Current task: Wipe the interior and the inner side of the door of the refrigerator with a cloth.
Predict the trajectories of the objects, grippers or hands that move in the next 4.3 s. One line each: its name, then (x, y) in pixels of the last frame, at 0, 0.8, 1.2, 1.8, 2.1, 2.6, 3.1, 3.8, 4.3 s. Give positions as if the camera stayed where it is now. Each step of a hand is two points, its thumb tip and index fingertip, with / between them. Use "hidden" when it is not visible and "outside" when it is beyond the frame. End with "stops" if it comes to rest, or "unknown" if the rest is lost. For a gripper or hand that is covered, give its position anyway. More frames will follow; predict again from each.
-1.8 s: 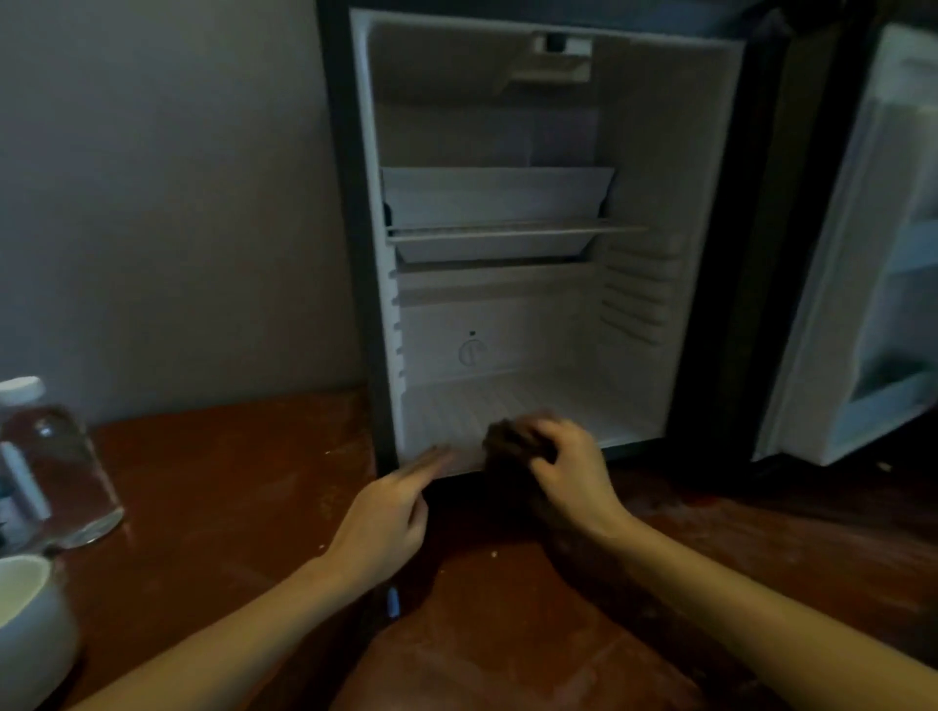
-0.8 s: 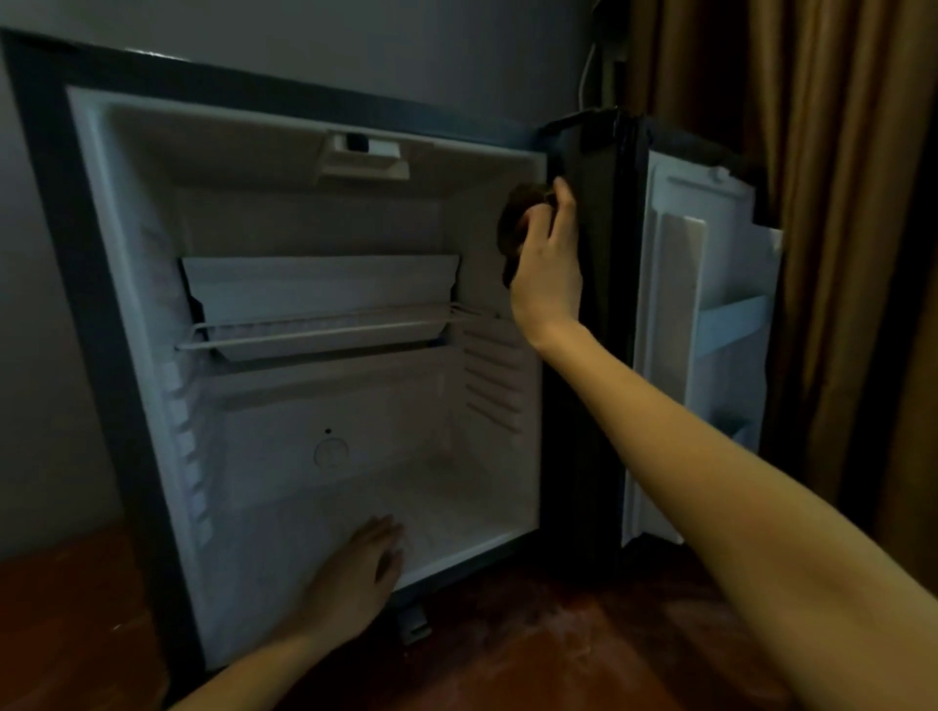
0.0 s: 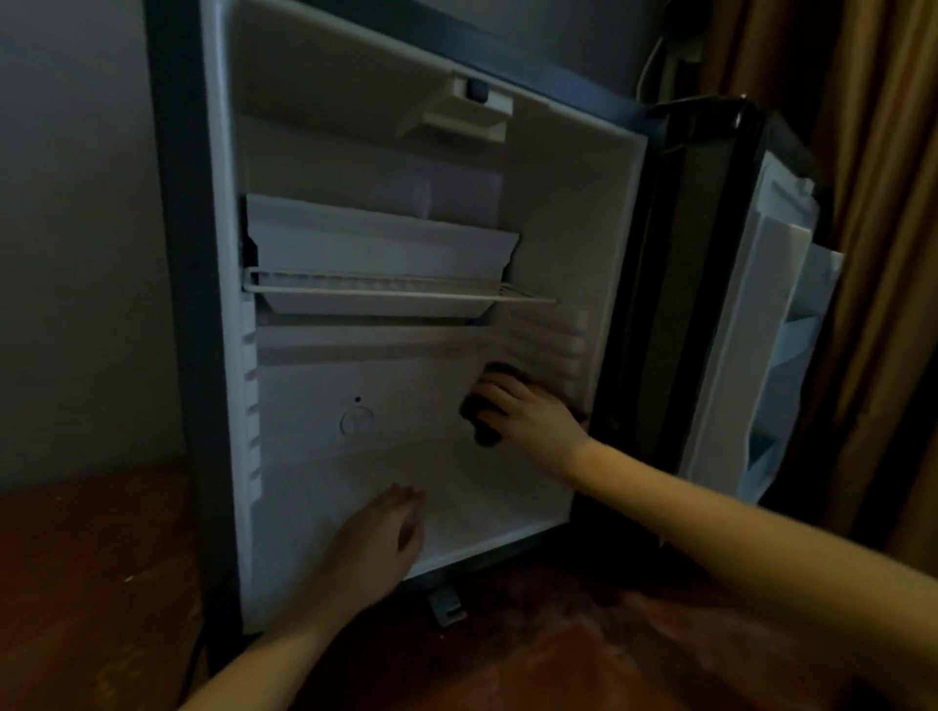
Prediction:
brown cloth: (487, 402) (529, 492) (472, 367) (466, 449) (464, 408) (473, 381) (360, 399) (431, 481) (315, 445)
left hand: (425, 516)/(427, 476) (401, 519)/(404, 472) (400, 511)/(404, 467) (398, 511)/(402, 473) (397, 510)/(402, 473) (398, 505)/(411, 468) (397, 509)/(407, 470) (333, 514)/(310, 466) (335, 532)/(295, 449)
right hand: (500, 429)/(501, 423) (541, 460)/(510, 454) (492, 423)/(482, 393) (470, 441)/(467, 425) (451, 417)/(449, 398) (480, 390)/(486, 376) (380, 391)/(372, 383) (431, 452)/(429, 449) (277, 475)/(276, 479)

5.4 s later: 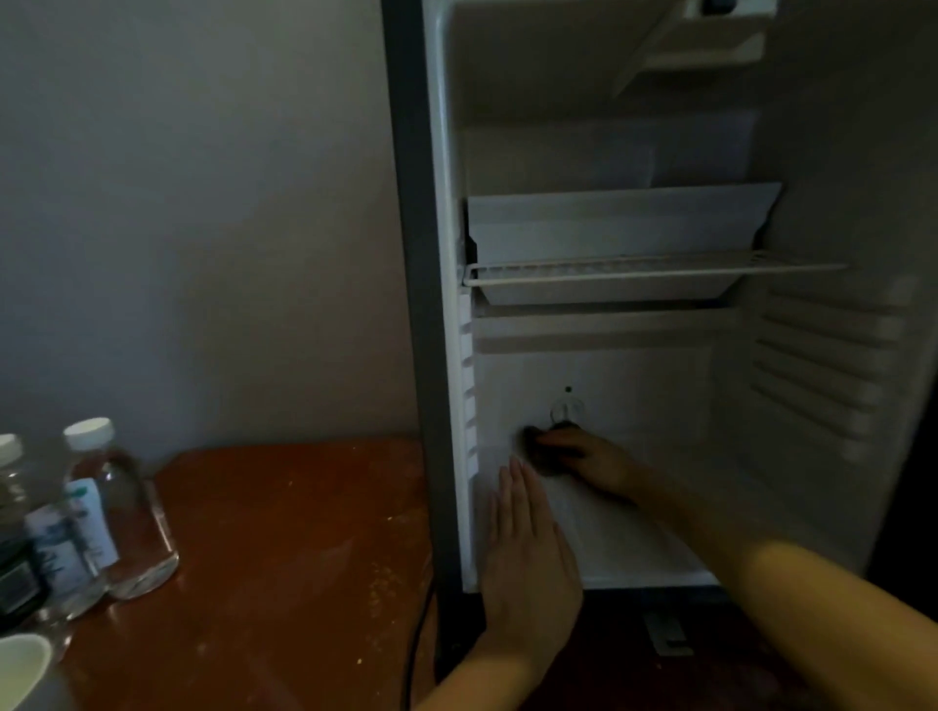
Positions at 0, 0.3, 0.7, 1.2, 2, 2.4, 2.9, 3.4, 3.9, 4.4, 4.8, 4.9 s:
brown cloth: (545, 447) (560, 481) (708, 629) (660, 452) (734, 529) (669, 467) (562, 455) (570, 631) (538, 598) (731, 508) outside (786, 669)
left hand: (559, 528)/(519, 486) (531, 536)/(509, 474) (521, 590)/(516, 503) (523, 594)/(520, 518) (504, 685)/(523, 605) (507, 683)/(526, 602) (515, 700)/(527, 608) (455, 653)/(481, 584) (499, 618)/(503, 520) (532, 606)/(539, 516) (535, 610)/(535, 527) (529, 616)/(535, 535)
right hand: (561, 454)/(543, 443) (579, 490)/(552, 486) (708, 546)/(656, 529) (643, 461)/(648, 437) (775, 519)/(756, 463) (696, 447)/(704, 441) (555, 460)/(547, 450) (567, 578)/(544, 622) (553, 604)/(509, 614) (722, 495)/(707, 491) (715, 656)/(691, 687) (765, 561)/(746, 579)

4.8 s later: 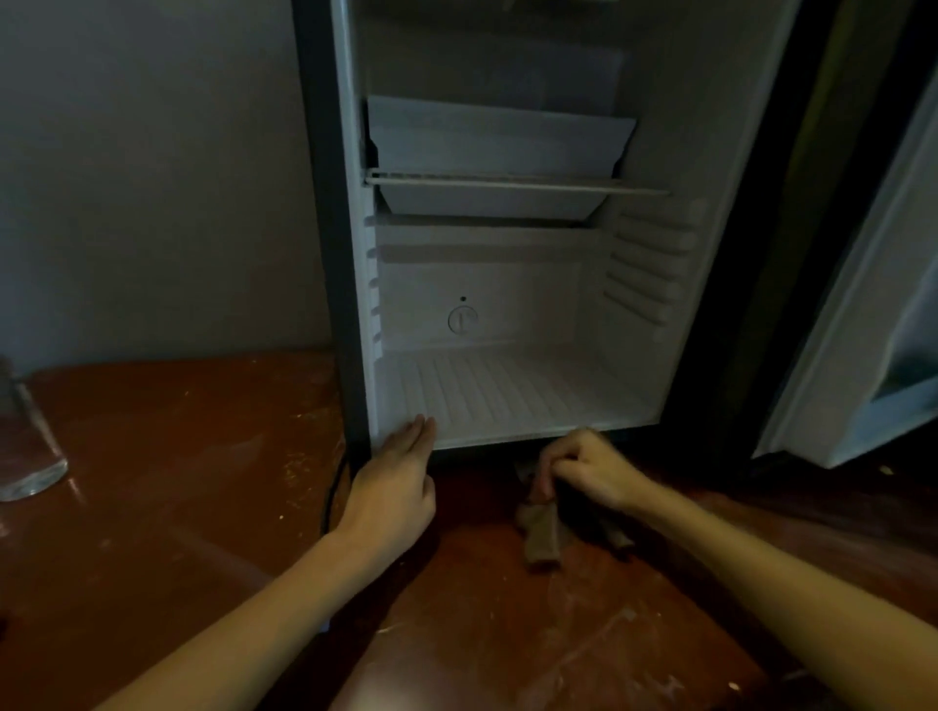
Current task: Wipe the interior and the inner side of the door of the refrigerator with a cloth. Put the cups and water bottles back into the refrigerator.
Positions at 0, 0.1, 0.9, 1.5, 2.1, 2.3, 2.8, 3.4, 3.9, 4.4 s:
brown cloth: (554, 520) (600, 476) (503, 515) (474, 349) (379, 549) (267, 609) (129, 516) (176, 455) (195, 465) (195, 465)
left hand: (431, 461)/(432, 401) (426, 466)/(431, 407) (421, 461)/(430, 404) (385, 486)/(418, 441) (298, 589)/(286, 534) (208, 588)/(273, 556) outside/(123, 480) (85, 562)/(103, 518) outside outside
right hand: (557, 473)/(540, 494) (594, 407)/(580, 419) (506, 453)/(480, 446) (465, 365)/(455, 360) (377, 473)/(339, 474) (240, 516)/(253, 471) (148, 514)/(108, 463) (210, 453)/(195, 446) (79, 475)/(95, 435) outside

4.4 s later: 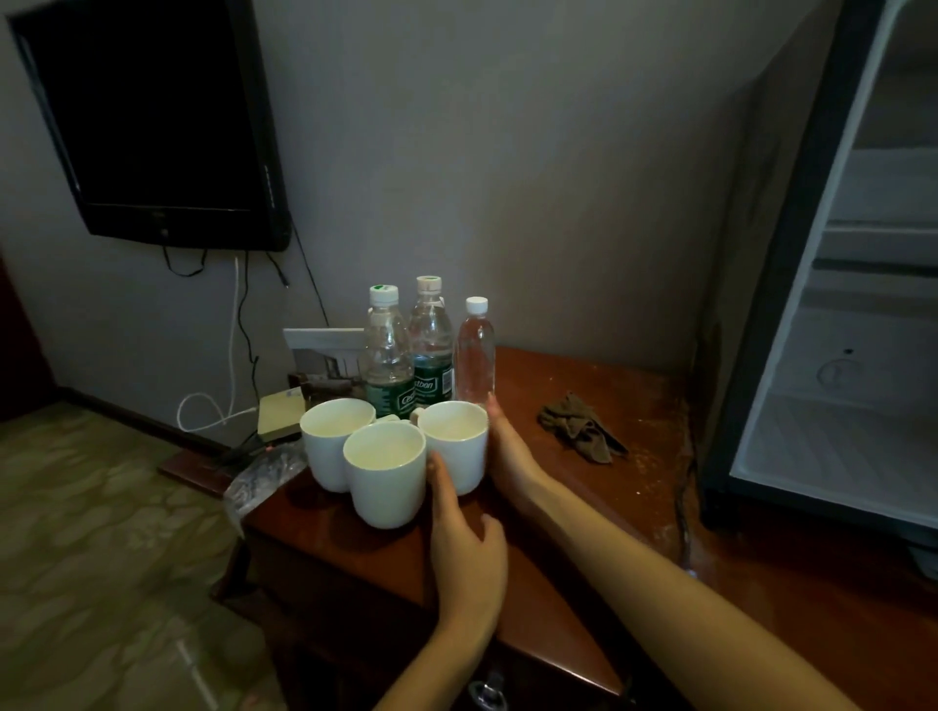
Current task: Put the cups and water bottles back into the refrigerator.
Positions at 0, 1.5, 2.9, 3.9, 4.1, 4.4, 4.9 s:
white mug: (456, 444) (504, 478) (785, 416) outside outside (937, 145) (903, 169)
left hand: (482, 518)/(431, 447) (537, 527)/(472, 437) (841, 455)/(758, 380) outside/(927, 162) outside/(912, 133) outside/(893, 150) outside/(856, 166)
right hand: (478, 393)/(446, 420) (537, 444)/(535, 440) (835, 411)/(814, 415) outside outside outside (922, 167)/outside

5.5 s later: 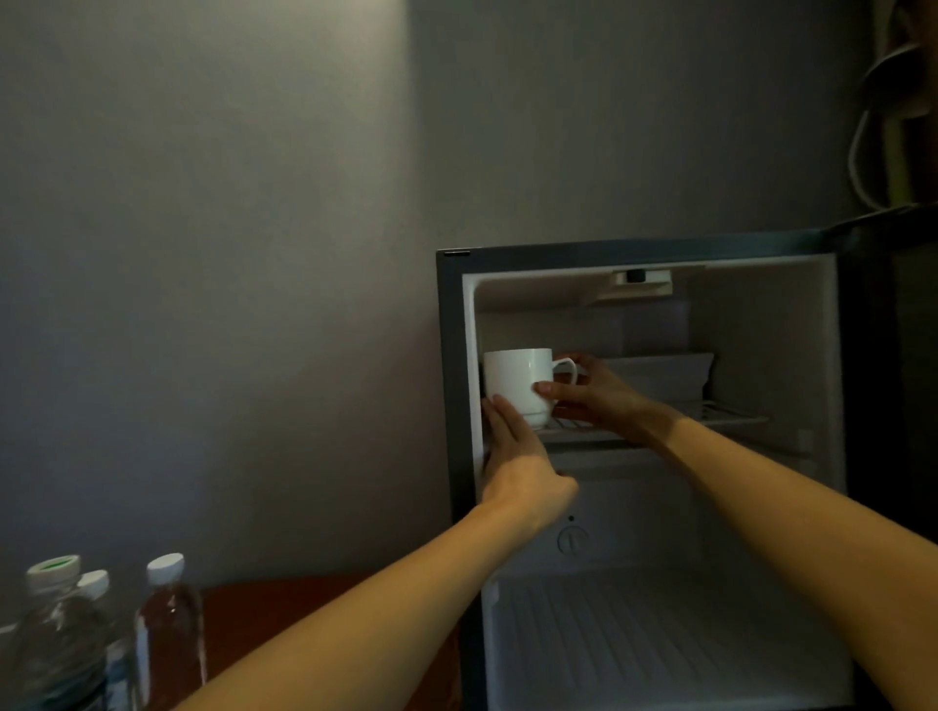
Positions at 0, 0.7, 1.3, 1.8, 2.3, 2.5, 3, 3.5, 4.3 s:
left hand: (563, 478)/(497, 387) (558, 468)/(492, 394) (548, 485)/(495, 398) (497, 521)/(491, 469) outside outside outside outside outside
right hand: (535, 391)/(542, 366) (546, 394)/(556, 371) (508, 388)/(524, 367) (528, 397)/(547, 374) outside/(259, 691) outside outside outside outside

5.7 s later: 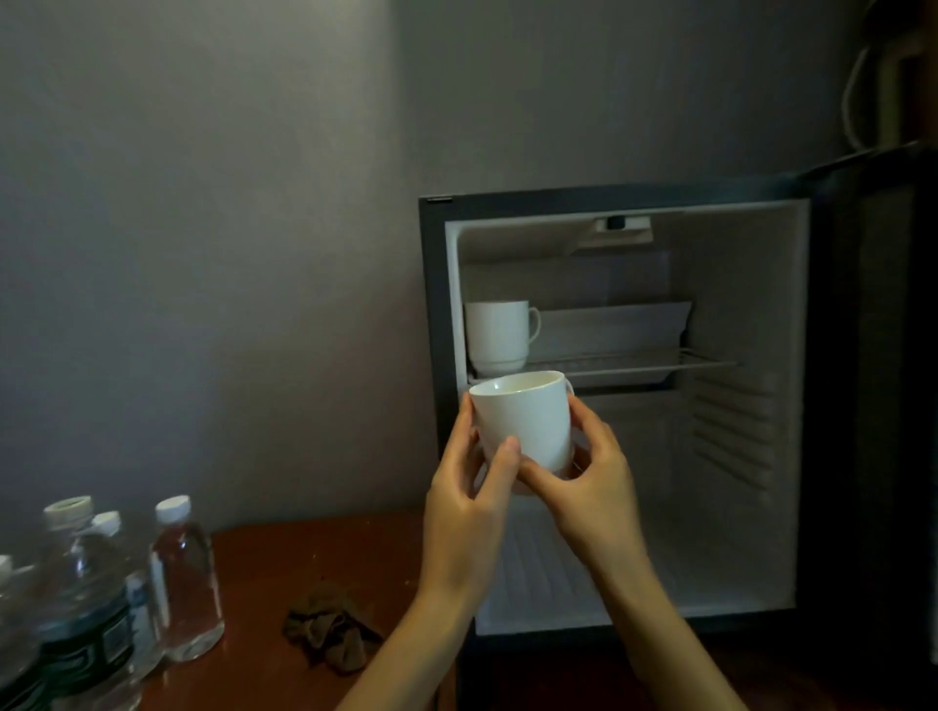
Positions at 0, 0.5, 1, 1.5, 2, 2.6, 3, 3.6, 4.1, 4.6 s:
white mug: (523, 422) (589, 357) (579, 325) (572, 329) (566, 330) (565, 331) (565, 332) (561, 336) (561, 336) hidden
left hand: (521, 447)/(475, 385) (533, 384)/(536, 336) (537, 415)/(535, 357) (542, 419)/(536, 352) (545, 423)/(536, 356) (558, 419)/(534, 344) (558, 419)/(534, 345) (502, 497)/(507, 435) outside outside
right hand: (503, 458)/(559, 383) (565, 375)/(614, 335) (558, 333)/(606, 291) (550, 333)/(594, 306) (543, 335)/(585, 310) (555, 326)/(581, 318) (552, 300)/(563, 318) (590, 347)/(599, 329) (266, 628)/(266, 593) outside

